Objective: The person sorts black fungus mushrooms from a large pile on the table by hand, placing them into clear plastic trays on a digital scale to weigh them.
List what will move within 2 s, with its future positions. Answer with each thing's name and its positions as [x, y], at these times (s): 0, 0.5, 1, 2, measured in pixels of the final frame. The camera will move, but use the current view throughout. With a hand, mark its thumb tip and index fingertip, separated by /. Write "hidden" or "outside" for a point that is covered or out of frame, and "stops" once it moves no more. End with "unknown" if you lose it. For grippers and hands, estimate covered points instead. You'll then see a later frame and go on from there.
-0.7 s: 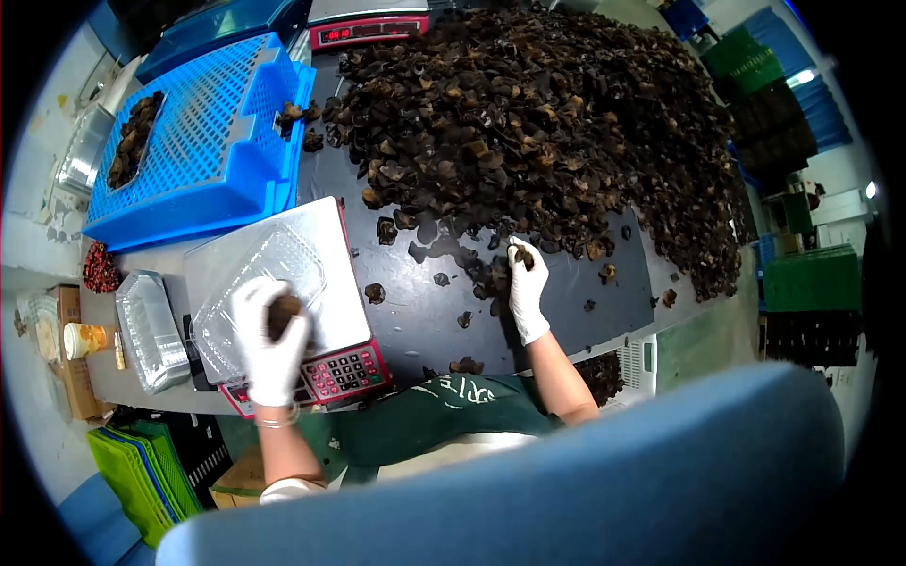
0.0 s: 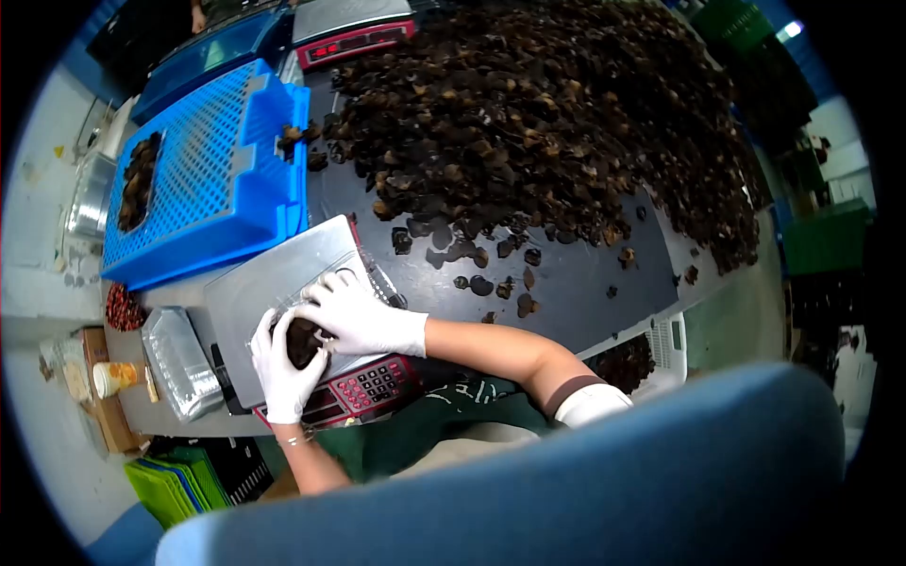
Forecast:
handful of black fungus: [302, 341] [278, 341] stops
handful of black fungus: [426, 279] [325, 303] stops
bunch of black fungus pieces: hidden [469, 279] [524, 247] [526, 293]
black fungus piece: [496, 365] [496, 365] [502, 365] [481, 319]
left hand: [317, 352]/[290, 312] [280, 342]/[238, 315] [489, 371]/[510, 353] [469, 306]/[478, 294]
right hand: [326, 339]/[298, 310] [478, 286]/[473, 276] [523, 252]/[532, 232] [537, 269]/[516, 274]

